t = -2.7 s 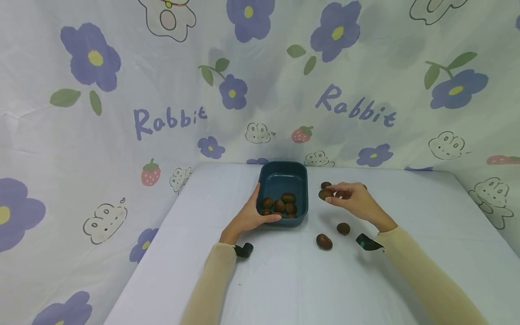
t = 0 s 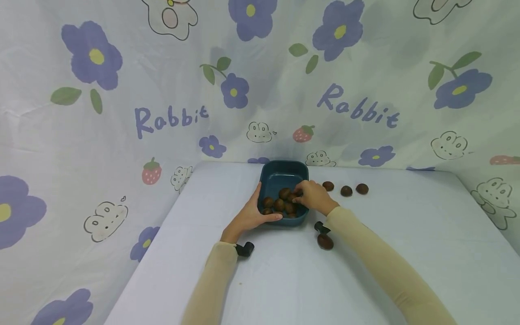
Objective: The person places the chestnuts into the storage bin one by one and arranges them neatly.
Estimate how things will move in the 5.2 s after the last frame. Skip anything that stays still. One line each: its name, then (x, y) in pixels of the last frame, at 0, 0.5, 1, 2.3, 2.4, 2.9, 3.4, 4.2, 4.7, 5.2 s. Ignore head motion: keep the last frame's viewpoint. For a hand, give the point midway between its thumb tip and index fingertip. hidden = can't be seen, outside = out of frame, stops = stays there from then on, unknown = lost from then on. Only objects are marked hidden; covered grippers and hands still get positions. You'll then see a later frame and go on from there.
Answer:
brown chestnut: (345, 228) (345, 228) (345, 228) (345, 228) (345, 228) (345, 228) (345, 227) (345, 225) (346, 207) (336, 191)
right hand: (285, 198) (285, 198) (295, 187) (344, 212) (344, 213) (339, 225) (338, 231) (339, 229) (340, 212) (329, 193)

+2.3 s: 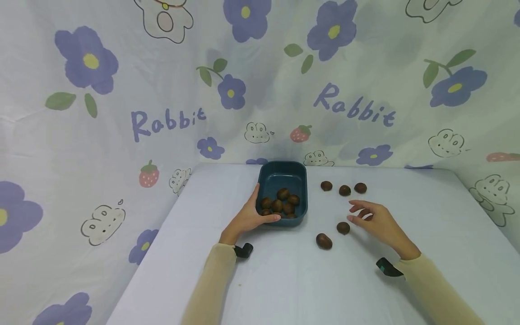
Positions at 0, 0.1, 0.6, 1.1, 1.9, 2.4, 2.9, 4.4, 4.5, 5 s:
brown chestnut: (344, 227) (344, 227) (344, 227) (343, 227) (343, 224) (343, 207) (333, 190) (300, 183) (299, 183) (297, 185)
right hand: (342, 211) (342, 213) (337, 225) (336, 230) (337, 228) (338, 211) (327, 193) (292, 184) (291, 184) (288, 188)

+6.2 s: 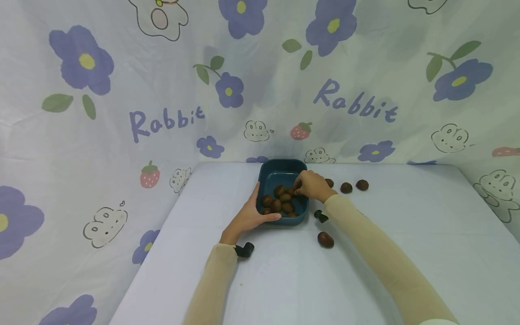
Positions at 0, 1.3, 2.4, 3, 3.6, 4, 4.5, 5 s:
brown chestnut: (362, 185) (362, 185) (362, 185) (362, 185) (363, 184) (358, 179) (348, 172) (335, 172)
right hand: (286, 193) (349, 172) (361, 180) (357, 184) (356, 185) (352, 180) (341, 173) (328, 173)

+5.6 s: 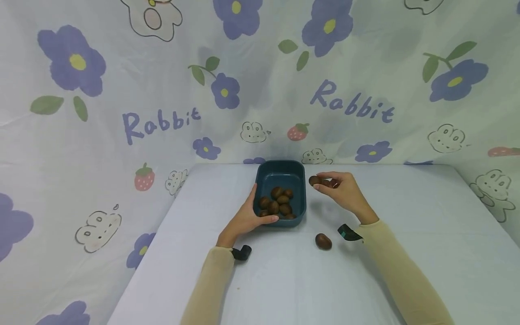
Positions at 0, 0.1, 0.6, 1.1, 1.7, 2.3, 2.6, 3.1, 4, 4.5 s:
brown chestnut: (314, 181) (313, 182) (302, 187) (295, 195) (293, 199) stops
right hand: (307, 183) (305, 184) (293, 190) (288, 196) (284, 201) (282, 203) (282, 203) (282, 201) (315, 202) (320, 214)

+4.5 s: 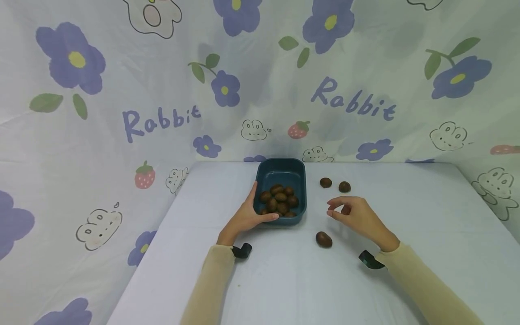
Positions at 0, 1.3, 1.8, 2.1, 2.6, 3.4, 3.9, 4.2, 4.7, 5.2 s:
brown chestnut: (323, 239) (323, 239) (323, 238) (321, 235) (320, 228) (318, 215) (317, 213) (319, 209) (315, 193) (311, 179)
right hand: (321, 212) (314, 240) (314, 243) (313, 240) (311, 234) (311, 219) (311, 215) (313, 212) (311, 196) (305, 181)

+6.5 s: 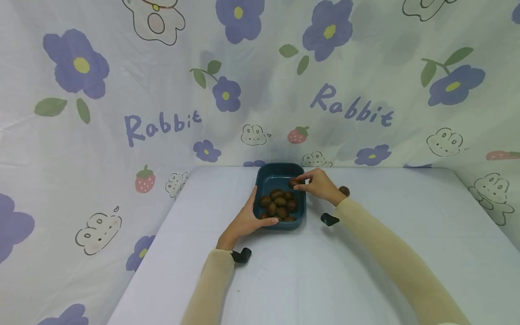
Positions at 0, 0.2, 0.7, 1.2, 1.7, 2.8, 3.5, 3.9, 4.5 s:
right hand: (286, 185) (285, 185) (283, 186) (281, 187) (279, 189) (285, 179) (327, 169) (336, 176) (338, 185)

